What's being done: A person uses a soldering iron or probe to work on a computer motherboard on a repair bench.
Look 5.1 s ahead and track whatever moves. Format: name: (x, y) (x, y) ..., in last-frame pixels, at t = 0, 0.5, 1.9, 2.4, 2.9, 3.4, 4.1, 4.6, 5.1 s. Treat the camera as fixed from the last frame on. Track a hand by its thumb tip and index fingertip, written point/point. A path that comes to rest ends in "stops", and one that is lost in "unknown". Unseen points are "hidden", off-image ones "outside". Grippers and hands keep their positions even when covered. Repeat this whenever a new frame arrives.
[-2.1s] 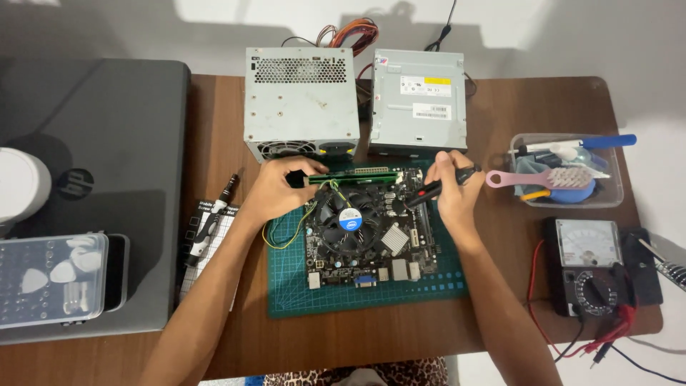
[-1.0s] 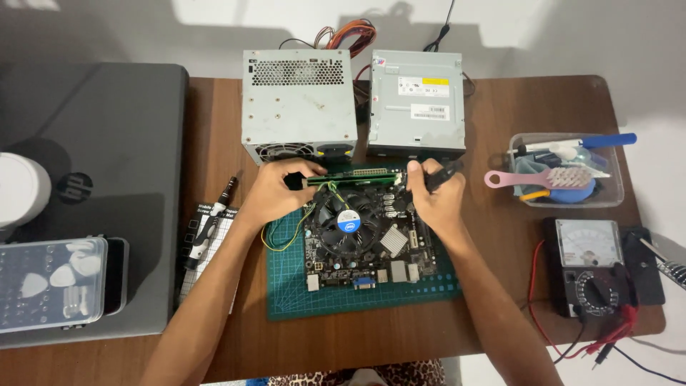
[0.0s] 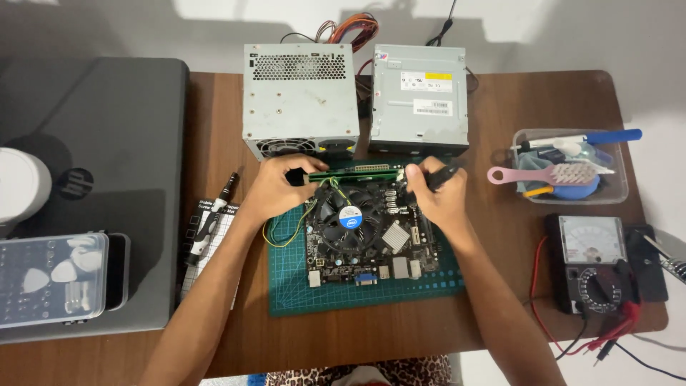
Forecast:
black cleaning brush: (431, 182) (432, 177) (431, 180) (434, 176) (431, 174) (424, 184) (410, 188) (412, 176) (432, 174)
right hand: (407, 164)/(410, 187) (416, 156)/(413, 181) (405, 167)/(412, 190) (412, 157)/(412, 179) (404, 160)/(407, 174) (395, 175)/(402, 191) (403, 165)/(405, 178) (416, 153)/(408, 170) (447, 146)/(433, 166)

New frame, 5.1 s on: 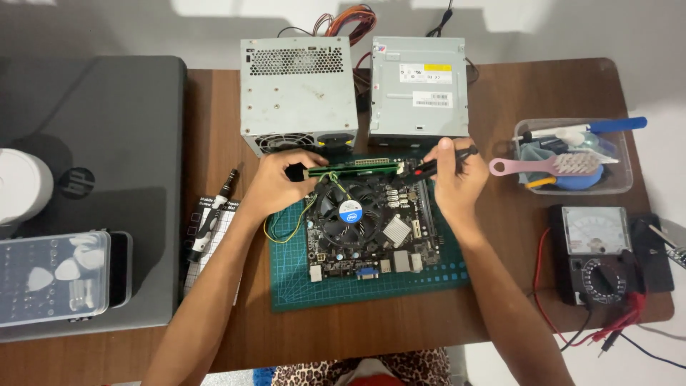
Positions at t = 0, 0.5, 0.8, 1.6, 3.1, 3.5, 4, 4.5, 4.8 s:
black cleaning brush: (433, 166) (440, 174) (421, 181) (440, 173) (439, 178) (424, 181) (415, 178) (411, 186) (407, 189)
right hand: (448, 138)/(433, 158) (439, 140)/(431, 172) (426, 143)/(417, 173) (442, 139)/(433, 172) (445, 140)/(437, 175) (423, 146)/(418, 175) (413, 149)/(407, 172) (406, 152)/(406, 178) (395, 167)/(400, 184)

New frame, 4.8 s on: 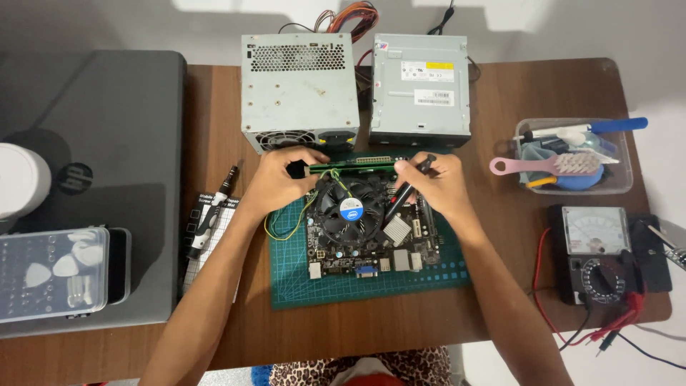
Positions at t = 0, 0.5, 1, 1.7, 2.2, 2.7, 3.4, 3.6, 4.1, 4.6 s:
black cleaning brush: (408, 188) (409, 186) (408, 191) (418, 190) (424, 187) (431, 189) (431, 181) (431, 178) (426, 182) (420, 181)
right hand: (397, 165)/(402, 183) (407, 150)/(406, 178) (401, 156)/(404, 183) (418, 146)/(414, 183) (422, 150)/(424, 183) (414, 160)/(421, 187) (400, 170)/(416, 186) (402, 165)/(412, 183) (397, 166)/(407, 187) (403, 158)/(404, 179)

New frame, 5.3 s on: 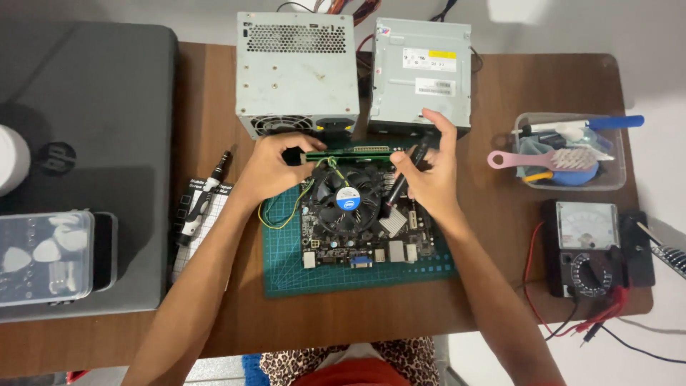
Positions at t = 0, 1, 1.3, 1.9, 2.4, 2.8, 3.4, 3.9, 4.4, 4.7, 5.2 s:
black cleaning brush: (405, 175) (406, 149) (407, 149) (403, 154) (416, 153) (430, 152) (443, 167) (444, 165) (441, 163) (442, 168) (441, 170)
right hand: (396, 151)/(427, 114) (387, 156)/(436, 102) (386, 156)/(424, 108) (387, 158)/(414, 117) (399, 149)/(433, 115) (415, 149)/(430, 121) (467, 137)/(432, 153) (476, 134)/(436, 153) (477, 127)/(432, 158) (480, 128)/(436, 160) (468, 127)/(430, 165)

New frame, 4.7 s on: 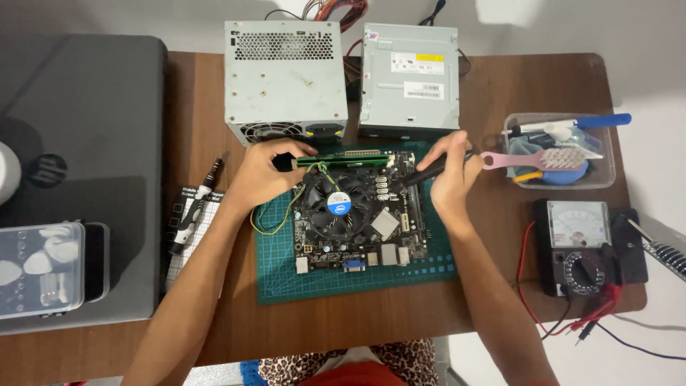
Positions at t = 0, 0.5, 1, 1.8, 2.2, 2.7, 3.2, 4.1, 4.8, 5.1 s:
right hand: (468, 131)/(426, 163) (457, 131)/(421, 168) (459, 135)/(426, 166) (466, 132)/(425, 162) (461, 143)/(425, 162) (476, 138)/(429, 165) (466, 134)/(431, 166) (432, 139)/(423, 174) (432, 140)/(422, 168) (424, 143)/(420, 178)

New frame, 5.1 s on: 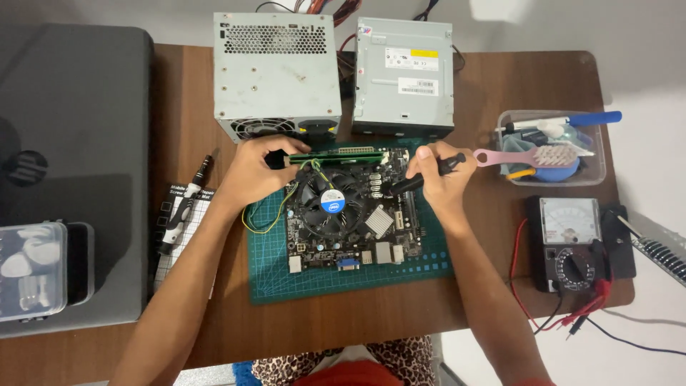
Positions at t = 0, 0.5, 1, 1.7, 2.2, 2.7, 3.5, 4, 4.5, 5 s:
right hand: (418, 141)/(414, 176) (431, 133)/(419, 164) (425, 134)/(419, 170) (425, 134)/(418, 170) (426, 134)/(418, 172) (423, 131)/(413, 170) (454, 141)/(419, 167) (451, 132)/(423, 160) (443, 133)/(420, 163) (431, 134)/(420, 171)

